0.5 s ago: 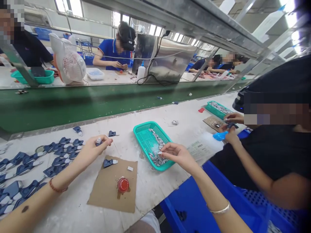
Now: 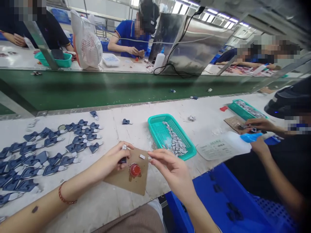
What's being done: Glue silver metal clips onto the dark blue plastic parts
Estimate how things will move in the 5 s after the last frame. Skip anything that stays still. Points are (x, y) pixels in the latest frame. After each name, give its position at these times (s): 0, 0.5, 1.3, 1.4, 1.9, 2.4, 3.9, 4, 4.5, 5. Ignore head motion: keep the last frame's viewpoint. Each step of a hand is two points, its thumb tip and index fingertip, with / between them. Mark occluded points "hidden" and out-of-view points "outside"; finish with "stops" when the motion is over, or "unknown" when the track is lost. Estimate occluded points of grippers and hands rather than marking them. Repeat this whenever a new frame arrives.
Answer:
dark blue plastic part with white tip: (123, 156) (113, 151) (124, 154) (124, 154) (126, 155) (125, 153) (84, 166) stops
dark blue plastic part with white tip: (173, 91) (173, 91) (173, 91) (173, 91) (173, 91) (173, 91) (173, 91) (173, 91) (173, 91) (138, 90)
small silver metal clip: (150, 158) (137, 168) (145, 158) (146, 157) (139, 153) (131, 155) hidden hidden hidden hidden
small silver metal clip: hidden hidden hidden hidden hidden hidden hidden hidden (185, 153) (173, 168)
left hand: (132, 151)/(135, 150) (121, 146)/(122, 147) (125, 149)/(132, 148) (126, 150)/(133, 149) (128, 150)/(129, 147) (131, 154)/(129, 150) (87, 170)/(86, 160) (87, 170)/(88, 161) (128, 108)/(129, 108) (134, 94)/(132, 91)
right hand: (152, 159)/(147, 155) (140, 168)/(134, 168) (145, 157)/(145, 154) (147, 156)/(146, 153) (139, 152)/(139, 149) (132, 155)/(131, 151) (166, 145)/(161, 146) (166, 144)/(162, 146) (187, 150)/(185, 147) (176, 169)/(173, 169)

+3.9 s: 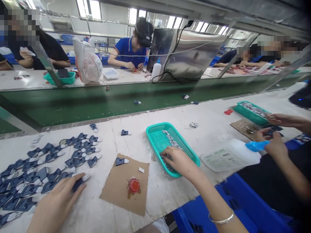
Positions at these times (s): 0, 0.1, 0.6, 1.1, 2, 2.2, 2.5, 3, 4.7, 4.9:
dark blue plastic part with white tip: (138, 102) (138, 102) (138, 102) (131, 102) (112, 193) (114, 197) (115, 195) (117, 190) (77, 181) (61, 208)
small silver metal clip: hidden hidden (183, 166) (174, 182) (141, 184) (134, 183) (132, 183) (130, 190) hidden hidden
left hand: (83, 186)/(83, 176) (82, 186)/(84, 176) (124, 120)/(125, 120) (132, 104)/(129, 102) (118, 197)/(118, 190) (120, 201)/(121, 193) (121, 200)/(122, 193) (128, 194)/(128, 186) (90, 173)/(92, 168) (118, 136)/(120, 135)
right hand: (164, 156)/(160, 158) (164, 155)/(161, 158) (184, 162)/(183, 159) (176, 183)/(174, 183) (146, 187)/(142, 186) (138, 184)/(132, 184) (135, 183)/(131, 185) (130, 190)/(129, 189) (171, 153)/(166, 153) (173, 154)/(166, 153)

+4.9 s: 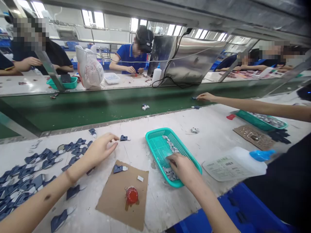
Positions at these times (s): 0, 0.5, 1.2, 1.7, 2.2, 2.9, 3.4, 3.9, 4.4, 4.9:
dark blue plastic part with white tip: hidden hidden (145, 101) (145, 101) (129, 108) (90, 200) (101, 204) (108, 203) (106, 205) (108, 203)
small grey-white plastic piece: (145, 107) (145, 107) (152, 114) (172, 125) stops
small silver metal clip: hidden hidden hidden hidden (177, 153) (130, 194) (129, 194) (126, 198) (120, 204) (119, 205)
left hand: (117, 142)/(119, 141) (137, 118)/(136, 114) (153, 115)/(153, 112) (157, 114)/(157, 112) (129, 112)/(126, 111) (99, 198)/(99, 191) (109, 205)/(110, 196) (119, 202)/(119, 194) (119, 204)/(118, 197) (121, 206)/(121, 186)
right hand: (173, 161)/(167, 161) (170, 159)/(166, 160) (173, 157)/(168, 155) (174, 157)/(170, 156) (179, 155)/(175, 153) (133, 193)/(128, 197) (130, 193)/(127, 200) (126, 197)/(127, 194) (120, 206)/(120, 202) (117, 207)/(121, 203)

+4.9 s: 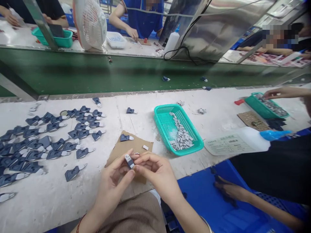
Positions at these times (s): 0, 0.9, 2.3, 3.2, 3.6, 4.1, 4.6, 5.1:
dark blue plastic part with white tip: (130, 162) (90, 155) (87, 155) stops
dark blue plastic part with white tip: hidden hidden (121, 147) (128, 161) (134, 161) (134, 163) (130, 159) (107, 141)
small silver metal clip: hidden hidden (149, 160) (141, 159) (140, 162) (139, 165) (132, 164) hidden
left hand: (134, 167)/(133, 151) (94, 157)/(95, 150) (127, 150)/(126, 145) (130, 164)/(131, 158) (136, 165)/(136, 157) (137, 167)/(138, 157) (141, 165)/(137, 149) (110, 141)/(110, 138)
right hand: (132, 167)/(135, 164) (177, 139)/(171, 137) (153, 161)/(149, 159) (143, 160)/(139, 161) (141, 163)/(140, 160) (140, 167)/(138, 163) (137, 161)/(135, 161) (188, 131)/(182, 129)

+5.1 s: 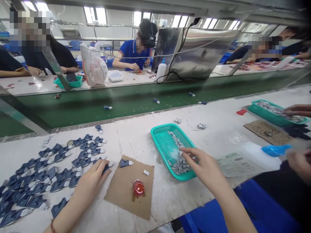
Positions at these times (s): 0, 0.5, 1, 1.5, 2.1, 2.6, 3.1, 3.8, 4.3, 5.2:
dark blue plastic part with white tip: (105, 168) (101, 135) hidden hidden hidden hidden hidden hidden hidden hidden
dark blue plastic part with white tip: (107, 107) (107, 107) (101, 108) (111, 125) (118, 182) (115, 193) (111, 191) (124, 189) (123, 191) (100, 190)
small silver metal clip: hidden hidden hidden (166, 173) (158, 196) (151, 190) (135, 185) (136, 187) (131, 193) hidden
left hand: (108, 168)/(109, 164) (106, 134)/(106, 133) (104, 109)/(103, 105) (106, 123)/(110, 123) (120, 181)/(124, 177) (119, 192)/(122, 187) (116, 192)/(118, 188) (130, 193)/(129, 188) (131, 194)/(130, 189) (106, 192)/(102, 184)
right hand: (183, 152)/(179, 150) (166, 152)/(161, 153) (170, 153)/(161, 150) (169, 175)/(168, 176) (163, 201)/(159, 195) (154, 192)/(151, 189) (139, 188)/(136, 186) (137, 186)/(135, 185) (133, 192)/(131, 191) (175, 159)/(171, 157)

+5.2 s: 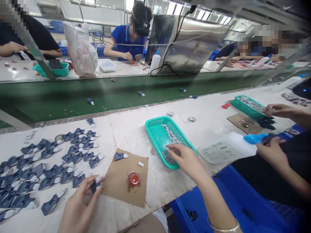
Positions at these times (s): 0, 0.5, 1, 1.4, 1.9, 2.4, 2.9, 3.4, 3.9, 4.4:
dark blue plastic part with white tip: (90, 102) (90, 102) (77, 98) (79, 100) (93, 170) (95, 193) (101, 189) (102, 189) (120, 192) (117, 197)
small silver metal clip: hidden hidden (164, 149) (168, 144) (146, 168) (132, 178) (133, 178) (132, 180) (132, 181) (127, 191)
left hand: (103, 185)/(98, 178) (96, 181)/(102, 171) (81, 99)/(76, 97) (84, 102)/(81, 98) (106, 160)/(115, 153) (110, 186)/(113, 171) (111, 189)/(110, 178) (109, 182)/(113, 172) (125, 184)/(128, 182) (126, 186)/(129, 186)
right hand: (169, 150)/(165, 148) (166, 151)/(163, 154) (166, 150)/(163, 150) (169, 146)/(167, 144) (149, 169)/(146, 167) (136, 179)/(131, 179) (136, 179)/(131, 180) (136, 179)/(131, 181) (135, 180)/(131, 178) (132, 188)/(123, 189)

